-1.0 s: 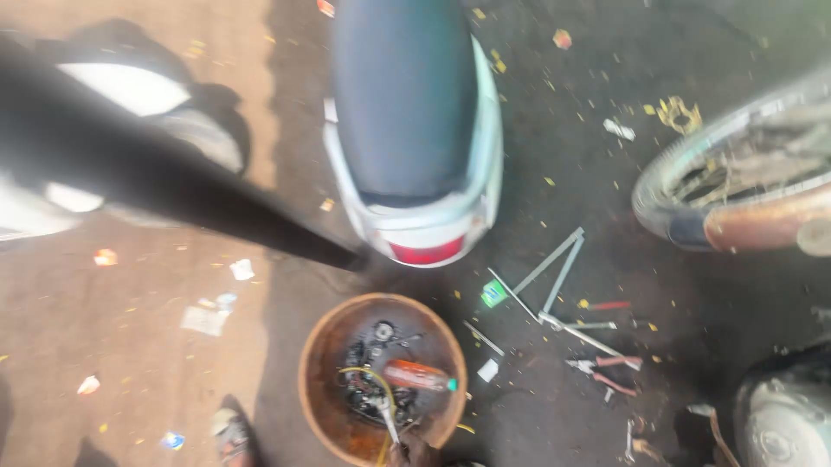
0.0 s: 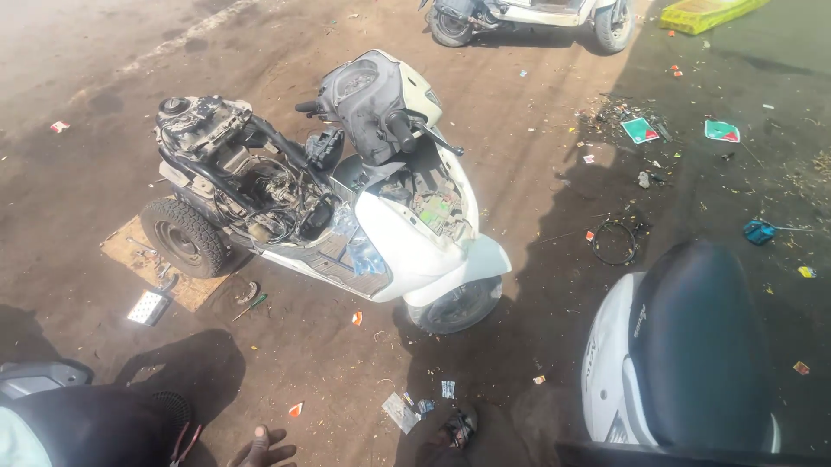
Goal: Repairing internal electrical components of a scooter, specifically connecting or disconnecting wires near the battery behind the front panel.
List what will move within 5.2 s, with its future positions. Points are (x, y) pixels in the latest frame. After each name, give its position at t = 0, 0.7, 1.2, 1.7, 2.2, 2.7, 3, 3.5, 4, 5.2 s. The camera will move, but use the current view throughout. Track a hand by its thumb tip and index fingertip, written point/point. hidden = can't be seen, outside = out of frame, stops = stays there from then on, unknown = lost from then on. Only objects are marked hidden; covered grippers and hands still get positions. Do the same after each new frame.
silver metal wrench: hidden (447, 211) (470, 145) (439, 148) (408, 155) hidden hidden hidden hidden (404, 170)
left hand: (276, 419)/(286, 420) (392, 254)/(387, 252) (460, 142)/(449, 143) (426, 147)/(420, 157) (373, 189)/(370, 189) (380, 192)/(372, 198) (381, 180)/(376, 189) stops
right hand: (563, 455)/(561, 449) (434, 189)/(428, 193) (469, 142)/(464, 144) (454, 147)/(446, 148) (415, 151)/(412, 152) (404, 172)/(402, 172) (404, 178)/(401, 169) (399, 162)/(402, 164) (389, 166)/(391, 167) (410, 174)/(407, 168)

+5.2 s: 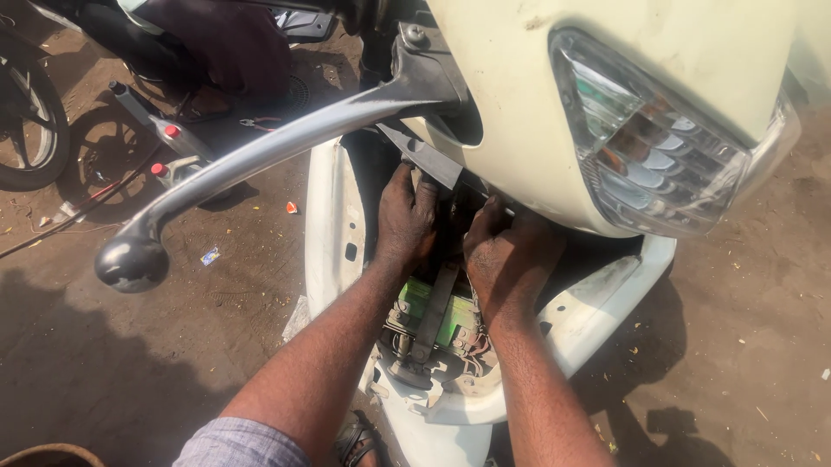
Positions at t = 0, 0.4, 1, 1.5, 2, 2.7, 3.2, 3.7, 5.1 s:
silver metal wrench: (501, 205) (500, 210) hidden hidden hidden hidden hidden hidden (446, 183)
left hand: (435, 169)/(427, 170) (433, 168)/(428, 165) (433, 174)/(428, 165) (433, 169)/(429, 173) (490, 170)/(401, 151) (499, 168)/(473, 147) (459, 199)/(449, 184) (426, 194)/(403, 154) (383, 171)/(389, 155)
right hand: (495, 224)/(511, 211) (502, 223)/(508, 225) (476, 203)/(493, 201) (473, 198)/(482, 203) (480, 229)/(505, 209) (596, 172)/(599, 159) (506, 244)/(488, 249) (475, 222)/(475, 234) (450, 192)/(440, 195)

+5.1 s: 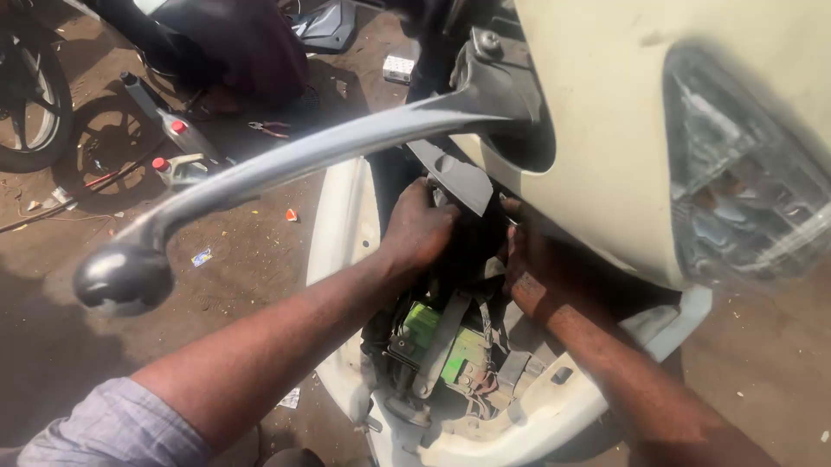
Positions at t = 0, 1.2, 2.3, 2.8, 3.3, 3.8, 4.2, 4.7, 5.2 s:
silver metal wrench: (508, 218) (570, 234) (560, 256) hidden hidden hidden (564, 240) (574, 242) (585, 245)
left hand: (453, 207)/(455, 188) (482, 218)/(498, 217) (507, 261)/(477, 214) (511, 240)/(511, 221) (505, 217)/(517, 207) (522, 232)/(514, 221) (524, 264)/(519, 210) (534, 242)/(517, 225) (513, 246)/(517, 217)
right hand: (514, 228)/(499, 232) (557, 241)/(539, 235) (574, 265)/(574, 248) (573, 241)/(583, 219) (558, 201)/(573, 201) (550, 199)/(566, 194) (577, 228)/(583, 212) (589, 219)/(609, 202) (598, 264)/(601, 241)

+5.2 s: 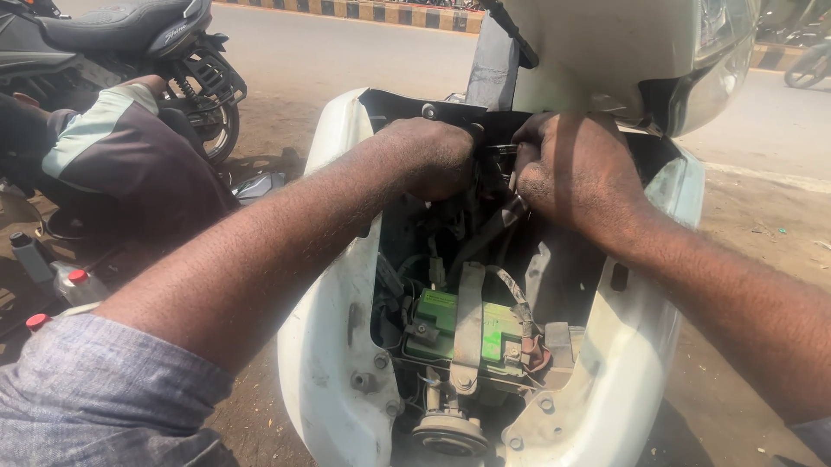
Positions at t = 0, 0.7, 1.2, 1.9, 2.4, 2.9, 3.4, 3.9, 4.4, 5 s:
silver metal wrench: (508, 150) (507, 127) hidden hidden hidden hidden hidden hidden hidden hidden
left hand: (448, 183)/(447, 171) (449, 152)/(438, 161) (421, 105)/(409, 123) (421, 149)/(426, 152) (415, 145)/(412, 160) (410, 150)/(409, 166) (409, 148)/(405, 170) (412, 157)/(407, 171) (411, 157)/(405, 171) (410, 145)/(407, 160)
right hand: (524, 157)/(520, 150) (520, 151)/(515, 132) (486, 132)/(485, 130) (465, 139)/(470, 152) (493, 181)/(508, 170) (485, 153)/(497, 160) (454, 212)/(460, 215) (486, 212)/(490, 203) (486, 210)/(493, 194) (519, 165)/(501, 142)

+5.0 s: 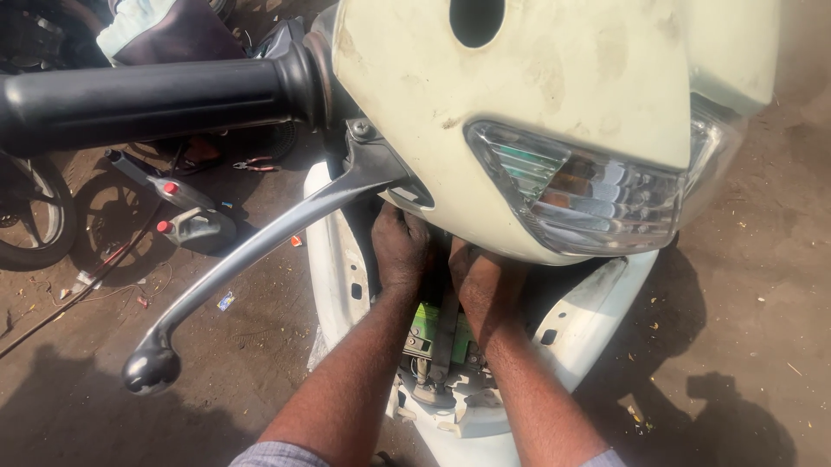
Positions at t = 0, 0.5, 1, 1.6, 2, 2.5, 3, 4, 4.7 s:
right hand: (518, 233)/(501, 208) (469, 239)/(479, 225) (488, 259)/(495, 241) (452, 227)/(466, 218) (465, 229)/(481, 209) (468, 245)/(484, 225) (455, 230)/(472, 213) (452, 213)/(458, 210) (460, 230)/(471, 216)

